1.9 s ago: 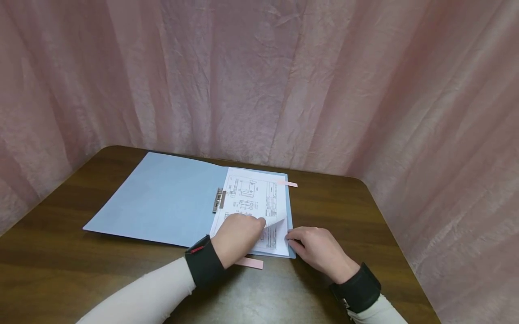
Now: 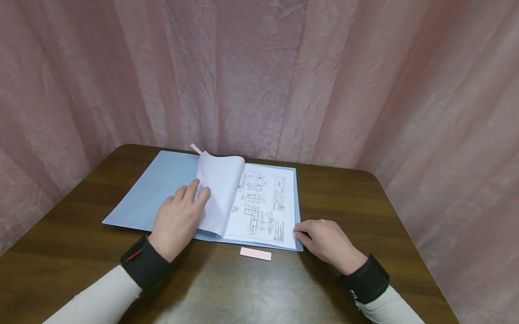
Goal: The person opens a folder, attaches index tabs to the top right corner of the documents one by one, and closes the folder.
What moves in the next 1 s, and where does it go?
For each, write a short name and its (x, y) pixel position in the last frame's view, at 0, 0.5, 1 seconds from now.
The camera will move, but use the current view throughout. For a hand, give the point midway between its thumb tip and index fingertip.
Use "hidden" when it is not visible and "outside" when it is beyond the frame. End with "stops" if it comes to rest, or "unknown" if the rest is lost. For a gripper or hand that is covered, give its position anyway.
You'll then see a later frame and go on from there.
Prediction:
first white drawing sheet: (217, 192) (203, 187) (204, 189)
left hand: (199, 199) (228, 206) (240, 210)

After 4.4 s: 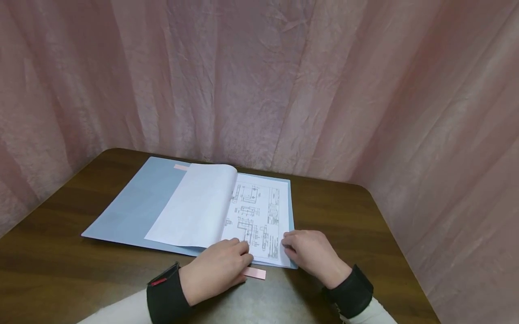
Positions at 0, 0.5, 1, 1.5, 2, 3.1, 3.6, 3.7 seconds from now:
pink index tab pad: (252, 273) (254, 272) (253, 271) (255, 264) (253, 267) (257, 224) (256, 217) (256, 218)
left hand: (246, 271) (246, 271) (247, 268) (248, 262) (245, 268) (250, 225) (249, 219) (249, 220)
right hand: (281, 247) (281, 248) (281, 247) (281, 245) (281, 247) (280, 245) (277, 232) (276, 228)

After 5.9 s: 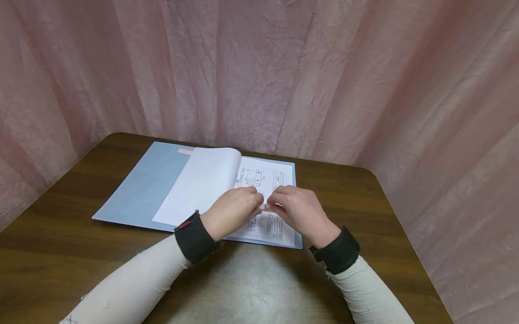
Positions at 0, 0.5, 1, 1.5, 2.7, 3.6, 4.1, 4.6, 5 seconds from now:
pink index tab pad: (263, 207) (263, 211) (266, 218) (263, 223) (259, 248) (257, 256) stops
single pink index tab: hidden hidden (267, 206) (270, 203) (279, 203) stops
left hand: (259, 209) (259, 212) (259, 216) (260, 220) (252, 246) (250, 250) (250, 250) (246, 226) (239, 219)
right hand: (266, 208) (264, 211) (267, 209) (272, 203) (281, 203) stops

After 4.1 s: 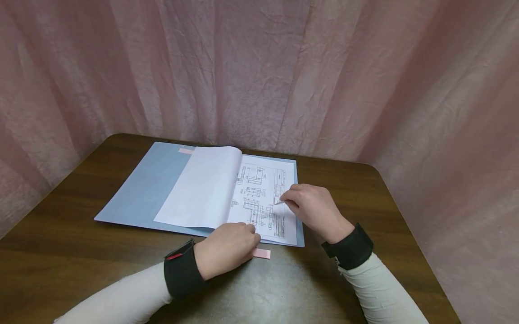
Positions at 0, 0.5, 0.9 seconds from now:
left hand: (251, 248) (247, 224) (240, 217)

